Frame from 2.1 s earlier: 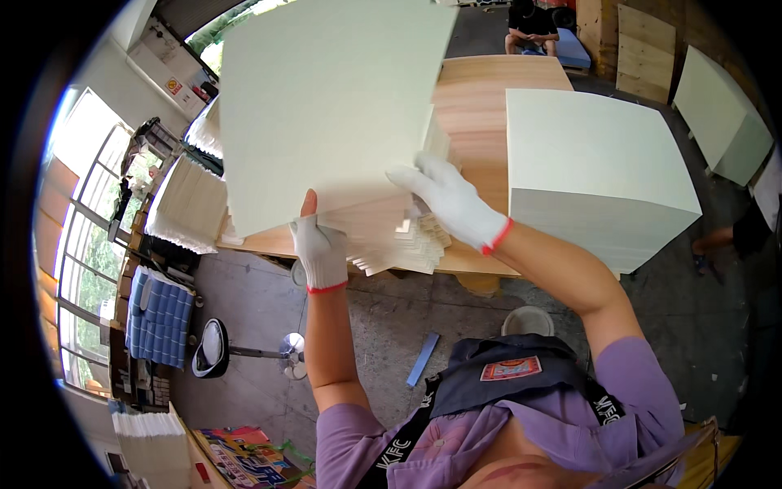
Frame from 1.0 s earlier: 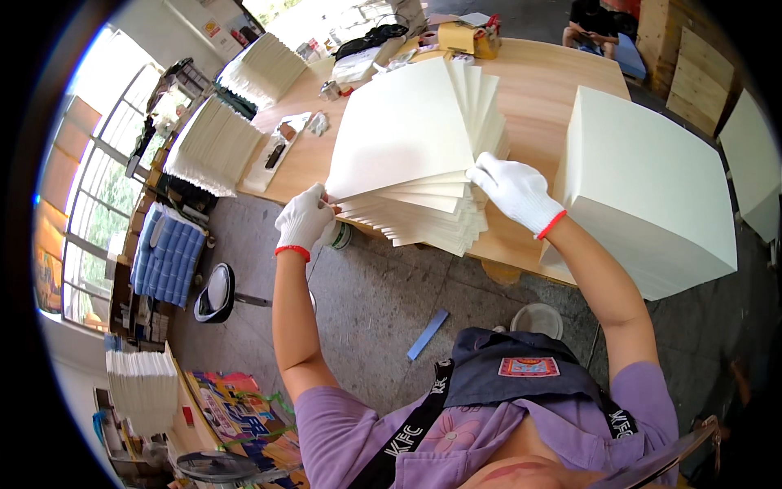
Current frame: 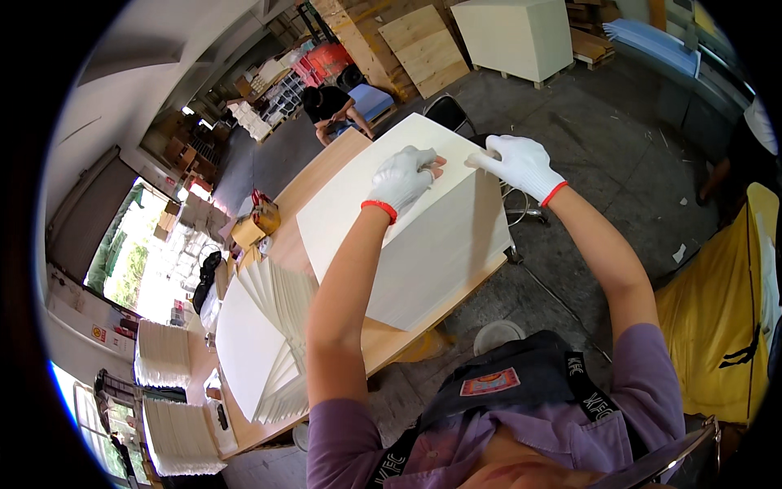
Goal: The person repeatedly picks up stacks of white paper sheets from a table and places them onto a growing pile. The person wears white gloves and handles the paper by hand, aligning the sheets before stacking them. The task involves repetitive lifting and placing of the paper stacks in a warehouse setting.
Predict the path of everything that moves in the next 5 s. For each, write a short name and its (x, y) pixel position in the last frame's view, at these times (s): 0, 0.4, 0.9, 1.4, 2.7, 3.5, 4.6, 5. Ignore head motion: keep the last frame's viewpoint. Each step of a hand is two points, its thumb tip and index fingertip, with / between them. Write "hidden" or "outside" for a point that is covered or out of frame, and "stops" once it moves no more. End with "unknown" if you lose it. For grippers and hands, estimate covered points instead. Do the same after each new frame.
left hand: (433, 173)/(436, 165) (440, 170)/(446, 156) (448, 175)/(443, 153) (453, 178)/(448, 156) (450, 175)/(447, 163) (448, 184)/(463, 152) (455, 177)/(452, 154) (451, 171)/(448, 147)
right hand: (473, 157)/(499, 159) (456, 129)/(472, 145) (469, 127)/(474, 148) (467, 129)/(473, 148) (468, 131)/(474, 146) (484, 128)/(491, 143) (470, 131)/(475, 150) (470, 133)/(474, 148)

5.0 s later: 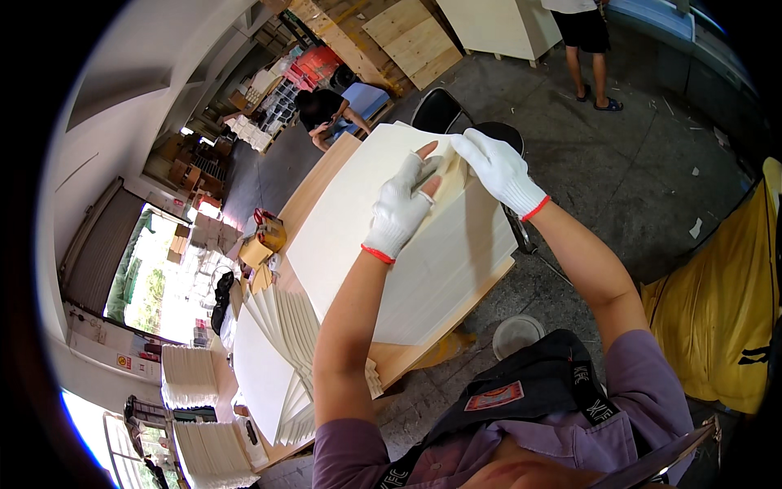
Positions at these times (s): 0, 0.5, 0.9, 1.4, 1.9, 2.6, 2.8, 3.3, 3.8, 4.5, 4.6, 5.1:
left hand: (441, 183)/(436, 155) (446, 189)/(444, 170) (442, 186)/(443, 168) (437, 182)/(439, 165) (445, 193)/(445, 168) (438, 180)/(435, 161) (440, 179)/(437, 157) (448, 191)/(443, 171) (444, 184)/(440, 162) stops
right hand: (458, 139)/(466, 152) (458, 140)/(465, 151) (457, 139)/(467, 153) (456, 139)/(468, 155) (457, 140)/(468, 154) (460, 170)/(478, 158) (450, 158)/(462, 153) (458, 143)/(462, 149) stops

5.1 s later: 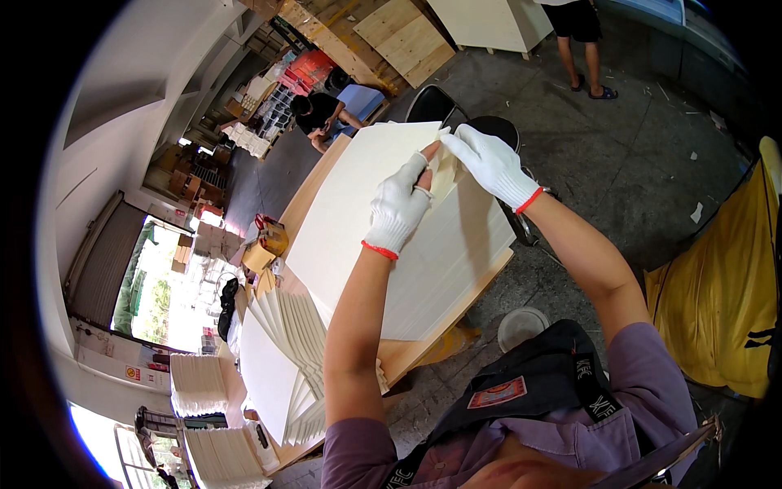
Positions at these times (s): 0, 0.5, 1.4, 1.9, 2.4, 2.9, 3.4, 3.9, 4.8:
left hand: (433, 175)/(435, 159) (442, 183)/(439, 164) (433, 172)/(427, 155) (438, 185)/(432, 166) (437, 182)/(437, 165) (435, 179)/(435, 164) (435, 179)/(438, 164) (441, 187)/(442, 165) (418, 300)/(418, 288)
right hand: (449, 137)/(462, 148) (450, 138)/(463, 147) (451, 159)/(462, 147) (449, 138)/(458, 149) (450, 138)/(458, 148) (450, 138)/(462, 149) (451, 138)/(462, 150) (451, 140)/(464, 150) (397, 190)/(394, 191)

